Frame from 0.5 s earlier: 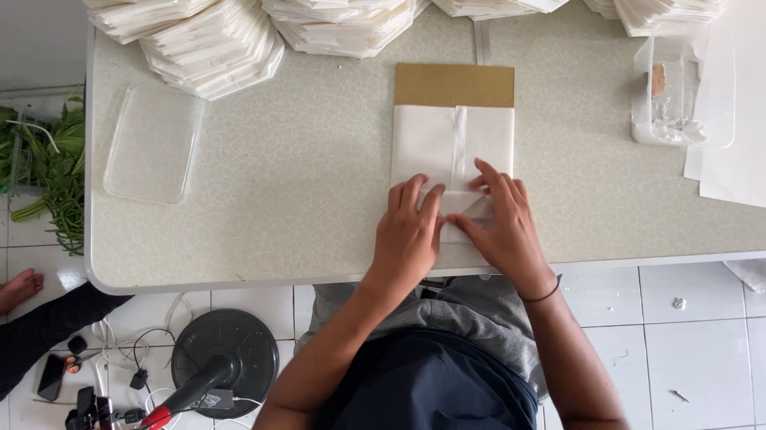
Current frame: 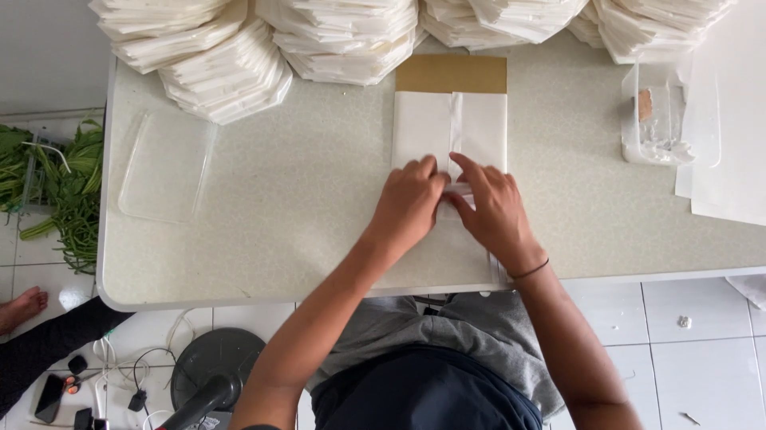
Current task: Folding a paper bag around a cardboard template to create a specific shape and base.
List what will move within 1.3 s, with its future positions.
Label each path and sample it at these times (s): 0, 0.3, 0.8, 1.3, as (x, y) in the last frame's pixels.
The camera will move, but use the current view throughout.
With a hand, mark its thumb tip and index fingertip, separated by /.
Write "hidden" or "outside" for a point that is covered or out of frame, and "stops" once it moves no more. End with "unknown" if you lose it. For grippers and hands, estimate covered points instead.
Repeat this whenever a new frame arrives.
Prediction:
left hand: (433, 196)/(441, 189) (439, 219)/(444, 198) (430, 242)/(409, 194) (445, 249)/(431, 202)
right hand: (449, 198)/(452, 154) (448, 223)/(455, 177) (452, 237)/(495, 183) (430, 261)/(458, 197)

